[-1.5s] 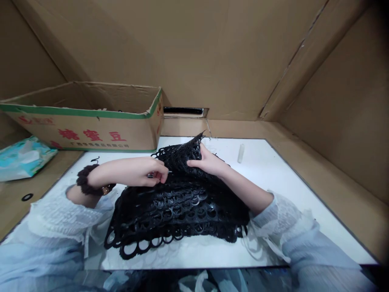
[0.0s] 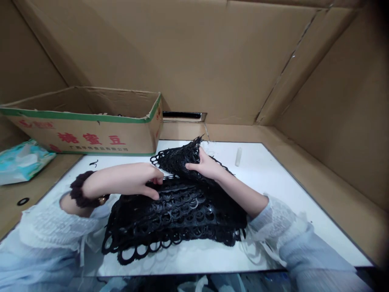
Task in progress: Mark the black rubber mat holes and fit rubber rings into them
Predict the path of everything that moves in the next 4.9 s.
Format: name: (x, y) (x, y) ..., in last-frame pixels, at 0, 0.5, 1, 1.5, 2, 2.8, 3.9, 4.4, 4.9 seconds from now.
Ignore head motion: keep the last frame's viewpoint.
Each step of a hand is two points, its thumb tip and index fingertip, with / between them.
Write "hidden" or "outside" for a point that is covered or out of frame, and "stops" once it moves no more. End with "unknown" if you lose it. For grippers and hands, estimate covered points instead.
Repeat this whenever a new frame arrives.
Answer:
left hand: (158, 192)/(161, 187) (156, 175)/(165, 180) (167, 182)/(167, 176) (166, 173)/(165, 176) (162, 201)/(164, 189) (167, 155)/(170, 152) (169, 157)/(168, 156) (163, 202)/(168, 199) (164, 224)/(169, 200)
right hand: (186, 165)/(189, 147) (184, 166)/(189, 148) (185, 165)/(189, 147) (180, 172)/(188, 146) (184, 167)/(190, 148) (182, 173)/(187, 146) (183, 173)/(186, 148) (186, 161)/(189, 153) unknown

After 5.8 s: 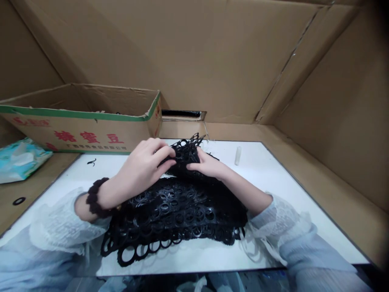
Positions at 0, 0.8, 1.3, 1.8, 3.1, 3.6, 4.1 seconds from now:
left hand: (174, 167)/(174, 161) (168, 196)/(174, 197) (172, 171)/(173, 173) (165, 204)/(175, 192) (166, 204)/(167, 201) (163, 196)/(164, 197) (174, 176)/(174, 175)
right hand: (186, 167)/(187, 148) (183, 180)/(190, 145) (184, 191)/(186, 145) (186, 169)/(189, 148) (181, 176)/(190, 145) (181, 190)/(190, 145) (182, 177)/(187, 145)

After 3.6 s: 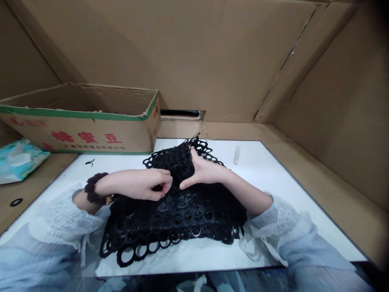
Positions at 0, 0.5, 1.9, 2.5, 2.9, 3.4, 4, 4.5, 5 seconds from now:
left hand: (162, 195)/(163, 196) (173, 175)/(173, 174) (163, 214)/(162, 216) (174, 173)/(177, 167) (159, 218)/(166, 210) (157, 214)/(163, 225) (163, 226)/(162, 226) (154, 202)/(159, 210) (171, 174)/(173, 171)
right hand: (180, 189)/(189, 144) (181, 176)/(186, 144) (183, 173)/(191, 144) (185, 171)/(186, 145) (187, 168)/(189, 145) (187, 169)/(189, 145) (187, 168)/(189, 144) (184, 169)/(188, 144) (182, 177)/(182, 146)

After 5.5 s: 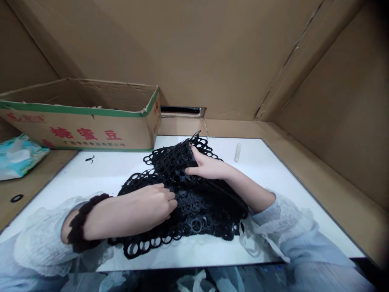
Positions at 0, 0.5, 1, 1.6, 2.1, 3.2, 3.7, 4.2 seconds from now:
left hand: (169, 212)/(166, 216) (164, 207)/(161, 212) (163, 192)/(165, 199) (166, 209)/(164, 215) (165, 208)/(163, 211) (169, 194)/(170, 198) (152, 174)/(155, 176) (157, 207)/(159, 204)
right hand: (186, 172)/(188, 142) (185, 172)/(187, 142) (182, 179)/(184, 142) (181, 187)/(188, 142) (181, 186)/(186, 143) (182, 193)/(188, 149) (181, 194)/(189, 147) (187, 176)/(189, 146)

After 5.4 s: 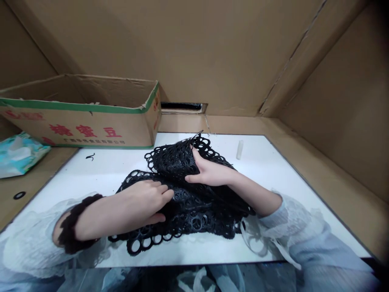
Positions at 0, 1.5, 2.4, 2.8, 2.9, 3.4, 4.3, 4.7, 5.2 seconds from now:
left hand: (161, 214)/(164, 206) (161, 173)/(165, 173) (160, 187)/(158, 191) (167, 207)/(167, 194) (160, 215)/(166, 202) (162, 181)/(162, 184) (163, 177)/(165, 181) (158, 216)/(163, 201) (155, 201)/(155, 209)
right hand: (185, 180)/(190, 141) (182, 194)/(191, 144) (182, 199)/(190, 144) (185, 182)/(192, 142) (185, 183)/(192, 143) (182, 198)/(189, 145) (181, 193)/(190, 144) (184, 183)/(190, 143) (184, 184)/(192, 143)

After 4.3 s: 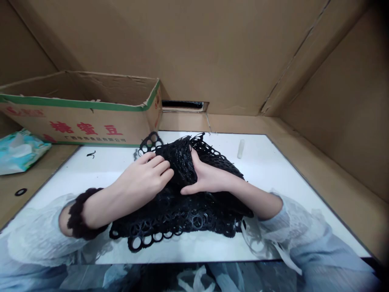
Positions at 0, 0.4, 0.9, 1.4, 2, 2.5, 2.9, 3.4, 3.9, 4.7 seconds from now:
left hand: (164, 175)/(166, 179) (159, 214)/(164, 199) (156, 199)/(156, 207) (165, 187)/(160, 188) (159, 156)/(161, 153) (152, 210)/(164, 197) (157, 187)/(159, 194) (161, 197)/(163, 192) (152, 195)/(163, 200) (162, 173)/(163, 171)
right hand: (182, 192)/(191, 143) (185, 181)/(192, 141) (185, 182)/(193, 142) (182, 197)/(190, 143) (186, 182)/(193, 143) (184, 183)/(193, 143) (182, 199)/(190, 144) (186, 183)/(193, 144) (184, 183)/(192, 144) (181, 190)/(187, 145)

